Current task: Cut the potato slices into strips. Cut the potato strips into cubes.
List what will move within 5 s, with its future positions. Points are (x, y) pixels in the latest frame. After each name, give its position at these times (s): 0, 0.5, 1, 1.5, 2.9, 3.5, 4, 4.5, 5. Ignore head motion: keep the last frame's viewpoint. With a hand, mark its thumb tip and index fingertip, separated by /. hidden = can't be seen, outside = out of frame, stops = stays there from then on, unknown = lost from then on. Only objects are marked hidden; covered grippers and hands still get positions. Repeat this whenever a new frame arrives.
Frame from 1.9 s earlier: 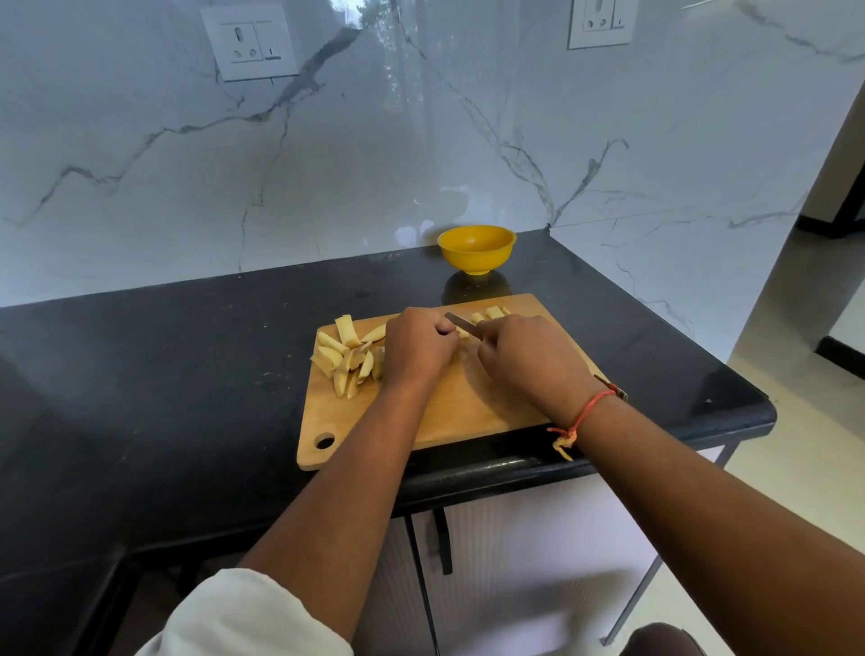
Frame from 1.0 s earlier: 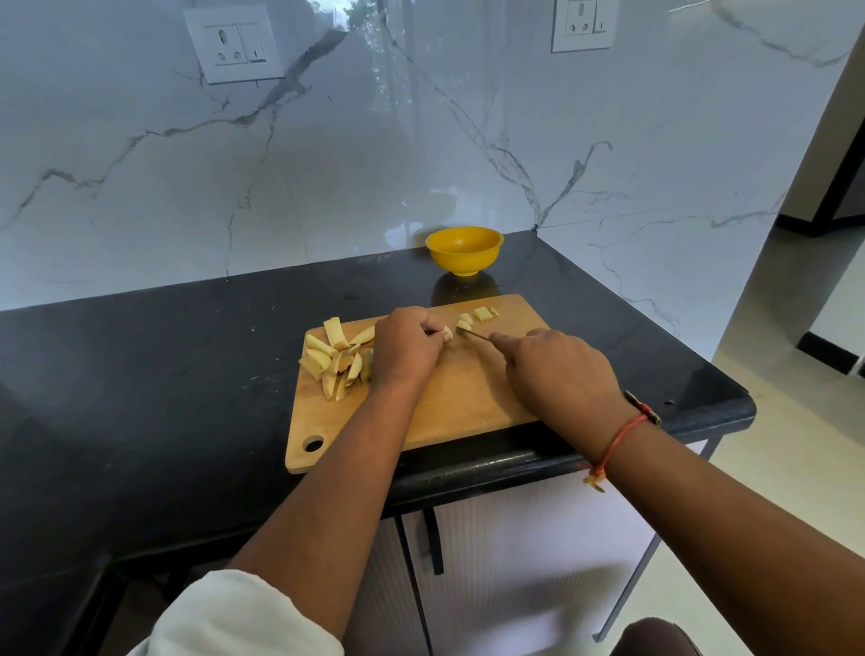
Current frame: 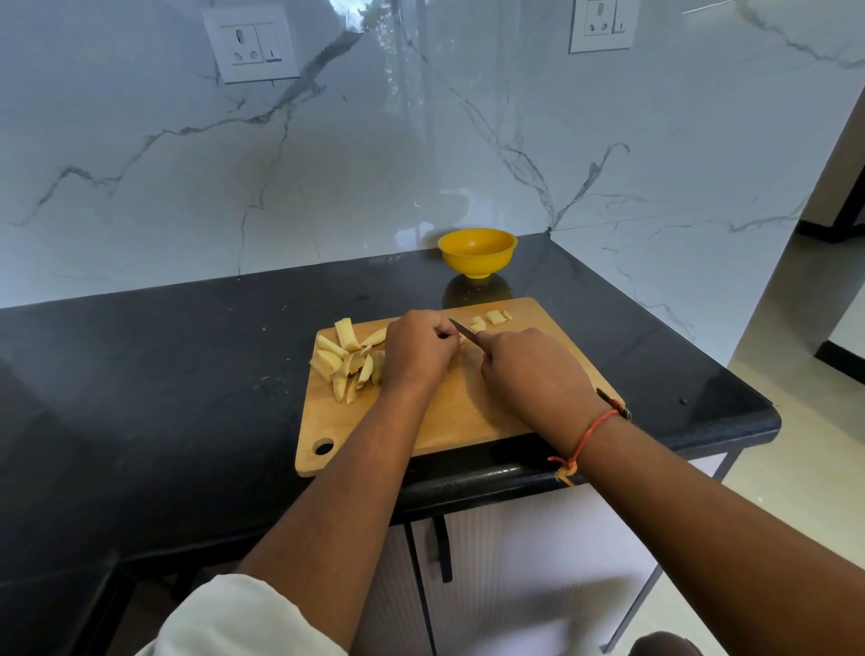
small kitchen knife: (472, 337) (468, 336) (479, 345) (505, 313) (451, 336) (460, 336) (459, 336) (461, 334) (483, 323)
potato strip: hidden hidden hidden hidden hidden hidden hidden (381, 356) (463, 338)
thin tapered potato strip: hidden hidden hidden hidden hidden (390, 388) (382, 383) (371, 386) (371, 386)
left hand: (454, 331)/(458, 329) (455, 330)/(456, 328) (452, 328)/(454, 329) (466, 331)/(459, 328) (379, 364)/(368, 346) (382, 391)/(384, 382) (386, 389)/(387, 383) (386, 365)/(389, 348) (465, 339)/(467, 350)
right hand: (488, 344)/(466, 322) (491, 347)/(472, 327) (505, 360)/(475, 329) (520, 325)/(504, 311) (472, 341)/(456, 323) (474, 344)/(465, 321) (473, 343)/(464, 320) (475, 343)/(468, 321) (488, 330)/(482, 320)

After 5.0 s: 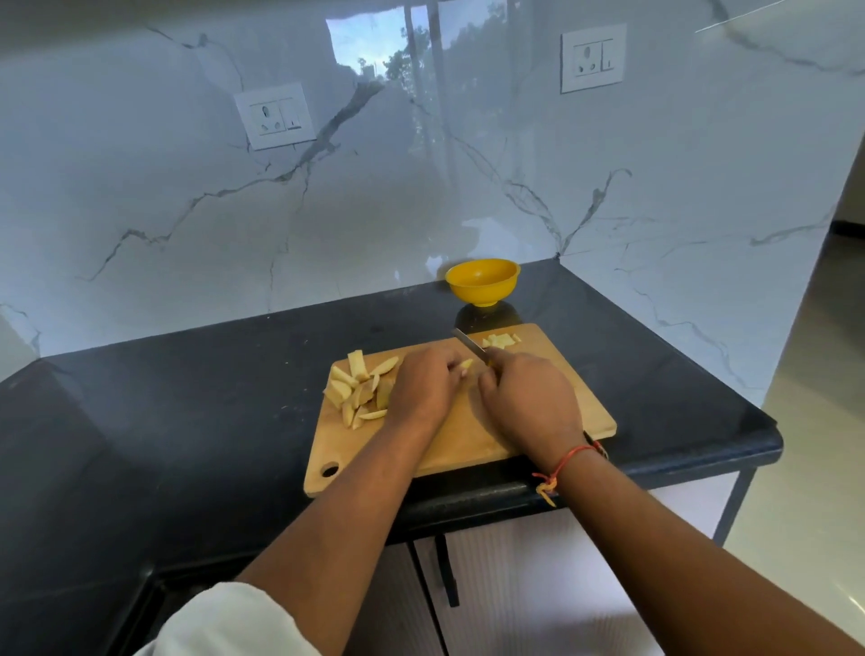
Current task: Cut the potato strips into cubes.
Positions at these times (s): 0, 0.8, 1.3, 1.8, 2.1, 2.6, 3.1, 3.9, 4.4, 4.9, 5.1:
small kitchen knife: (477, 350) (479, 371) (483, 378) (492, 382) (501, 358) (477, 367) (480, 376) (471, 363) (470, 370) (493, 366) (489, 359)
left hand: (464, 366)/(466, 377) (458, 361)/(459, 359) (459, 361)/(458, 360) (454, 360)/(454, 357) (452, 362)/(449, 360) (456, 361)/(456, 357) (457, 360)/(455, 363) (450, 361)/(454, 364) stops
right hand: (481, 358)/(478, 348) (488, 373)/(482, 372) (506, 396)/(485, 376) (514, 393)/(489, 362) (515, 364)/(503, 356) (480, 369)/(472, 358) (495, 386)/(476, 372) (483, 367)/(470, 350) (483, 381)/(472, 366) (515, 378)/(491, 347) (505, 364)/(488, 344)

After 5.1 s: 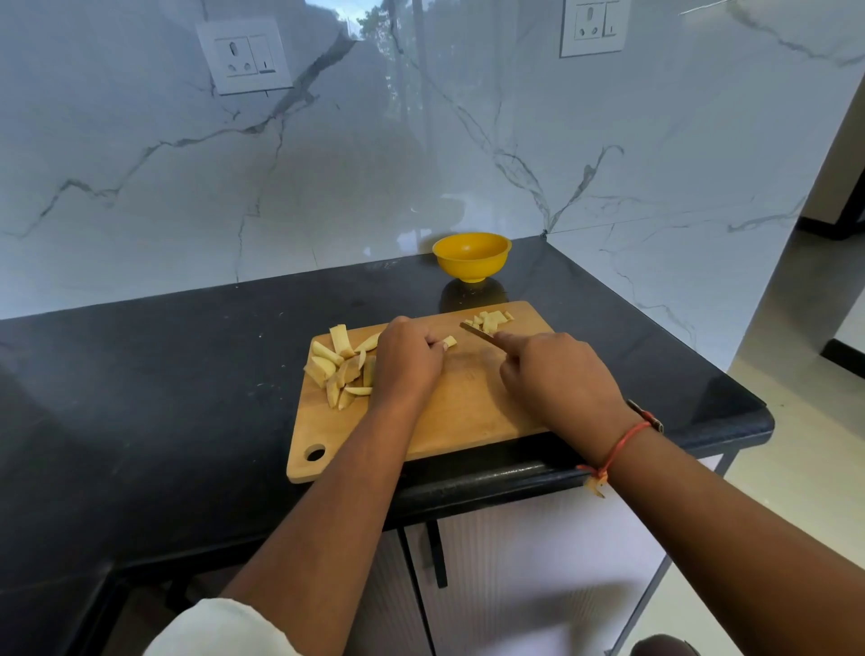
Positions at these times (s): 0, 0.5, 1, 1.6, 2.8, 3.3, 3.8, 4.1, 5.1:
small kitchen knife: (487, 337) (462, 347) (473, 357) (500, 320) (453, 343) (454, 341) (456, 341) (463, 339) (463, 337)
potato strip: (447, 342) (445, 346) (445, 344) (466, 338) hidden hidden hidden hidden hidden
potato strip: hidden hidden hidden hidden hidden hidden (391, 369) (406, 364) (442, 344)
left hand: (441, 337)/(439, 341) (441, 338)/(440, 348) (439, 337)/(438, 342) (465, 332)/(460, 336) (386, 377)/(387, 355) (387, 377)/(400, 348) (385, 384)/(404, 350) (404, 368)/(429, 341) (439, 336)/(440, 338)
right hand: (504, 342)/(485, 320) (469, 351)/(456, 341) (500, 371)/(470, 337) (515, 334)/(500, 316) (475, 353)/(461, 330) (475, 351)/(464, 330) (474, 351)/(465, 329) (479, 348)/(471, 323) (479, 342)/(470, 318)

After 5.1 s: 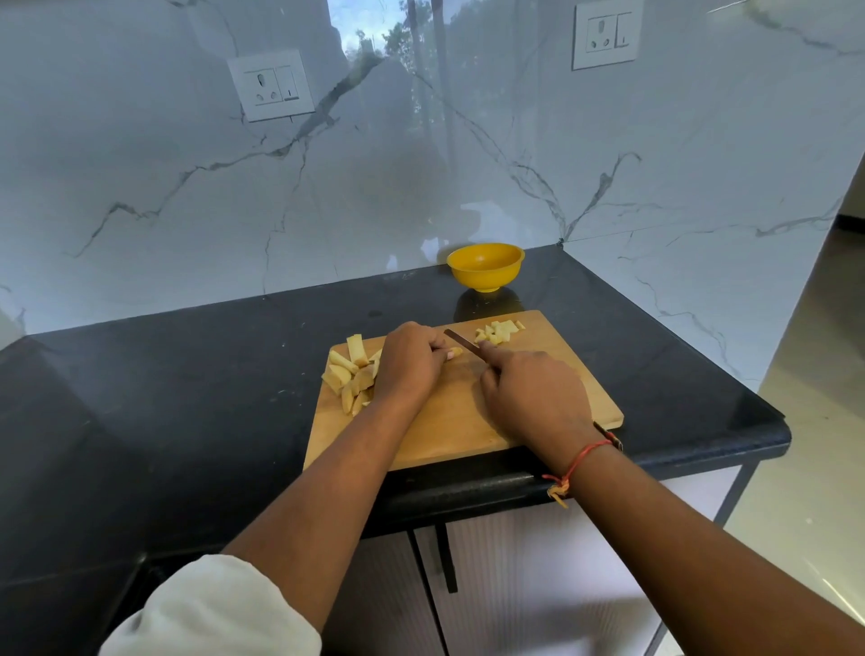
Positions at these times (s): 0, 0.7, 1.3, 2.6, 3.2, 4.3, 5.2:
left hand: (450, 345)/(451, 347) (449, 347)/(449, 357) (445, 344)/(446, 351) (443, 342)/(445, 345) (443, 345)/(440, 351) (436, 339)/(434, 344) (441, 340)/(439, 348)
right hand: (486, 352)/(479, 328) (466, 355)/(464, 349) (510, 371)/(482, 338) (509, 369)/(482, 333) (474, 360)/(455, 338) (477, 352)/(462, 334) (504, 366)/(481, 336)

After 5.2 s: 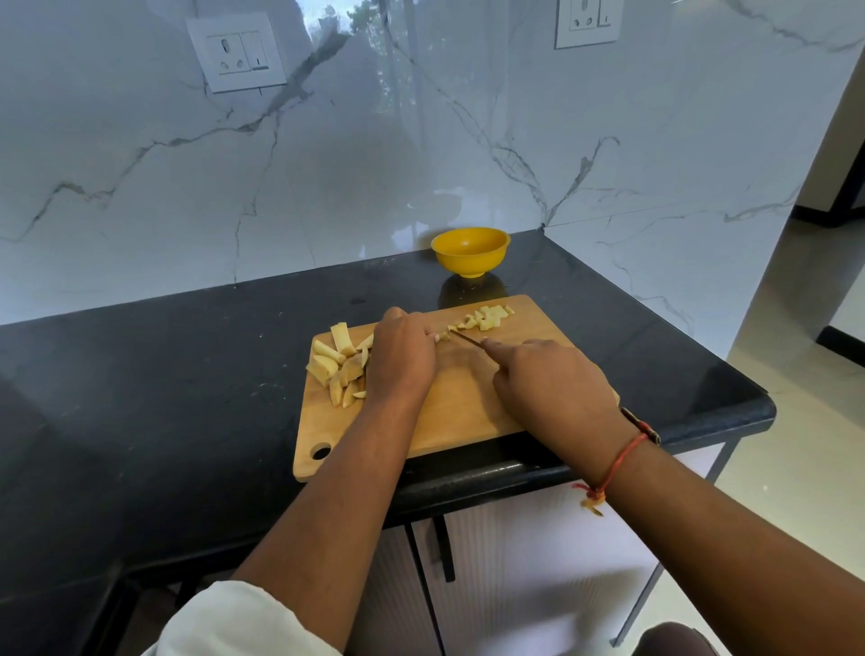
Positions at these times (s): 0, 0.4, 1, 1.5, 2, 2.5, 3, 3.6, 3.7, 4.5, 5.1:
small kitchen knife: (472, 341) (488, 321) (474, 327) (473, 330) (472, 331) (470, 331) (475, 333) (457, 343) (456, 345) (468, 342) (445, 345)
thin tapered potato strip: (361, 395) (361, 395) (361, 395) (392, 385) (384, 386) (398, 392) (433, 349) stops
left hand: (430, 327)/(429, 335) (452, 331)/(449, 325) (410, 322)/(419, 318) (399, 377)/(395, 381) (378, 385)/(389, 377) (391, 394)/(401, 392) (429, 356)/(434, 354) (431, 335)/(437, 334) (432, 336)/(436, 336) (428, 337)/(433, 345) (424, 339)/(422, 329)
right hand: (500, 351)/(474, 321) (498, 333)/(486, 310) (489, 343)/(480, 315) (488, 342)/(477, 316) (485, 341)/(476, 315) (485, 341)/(475, 316) (485, 342)/(489, 358) (469, 345)/(453, 322) (469, 346)/(450, 324) (497, 355)/(468, 323) (459, 351)/(442, 334)

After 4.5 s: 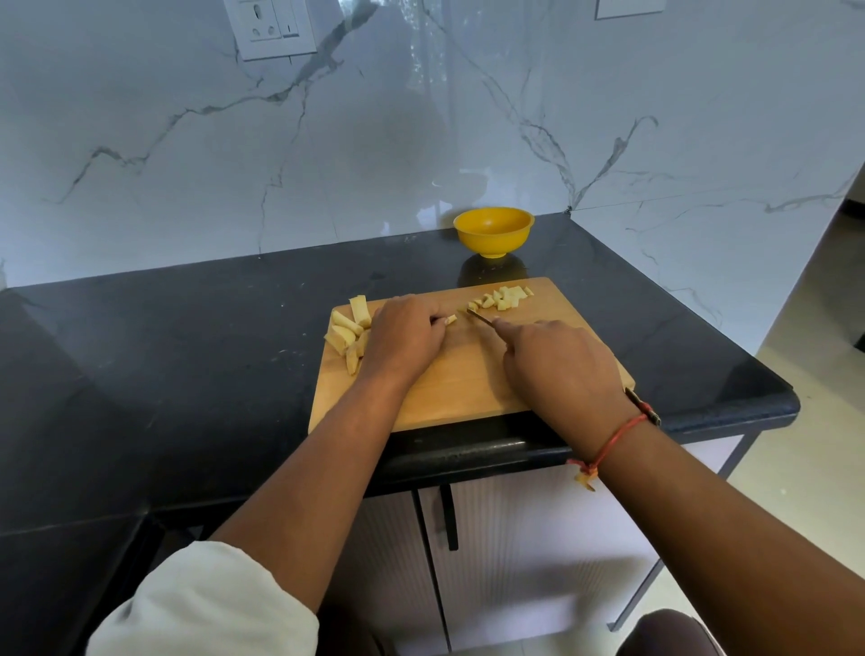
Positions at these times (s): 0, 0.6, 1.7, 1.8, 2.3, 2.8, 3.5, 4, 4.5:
small kitchen knife: (484, 319) (461, 321) (452, 325) (456, 328) (473, 330) (500, 291) (489, 296) (474, 304) (477, 305)
left hand: (445, 314)/(450, 321) (441, 315)/(439, 305) (434, 314)/(433, 303) (435, 315)/(433, 305) (433, 315)/(435, 304) (460, 316)/(455, 303) (445, 298)/(447, 285) (394, 353)/(395, 323) (395, 351)/(403, 321)
right hand: (512, 334)/(485, 301) (475, 328)/(459, 311) (467, 331)/(451, 320) (470, 336)/(456, 327) (500, 341)/(473, 307) (512, 306)/(501, 283) (502, 311)/(491, 288) (491, 316)/(482, 294) (492, 314)/(483, 293)

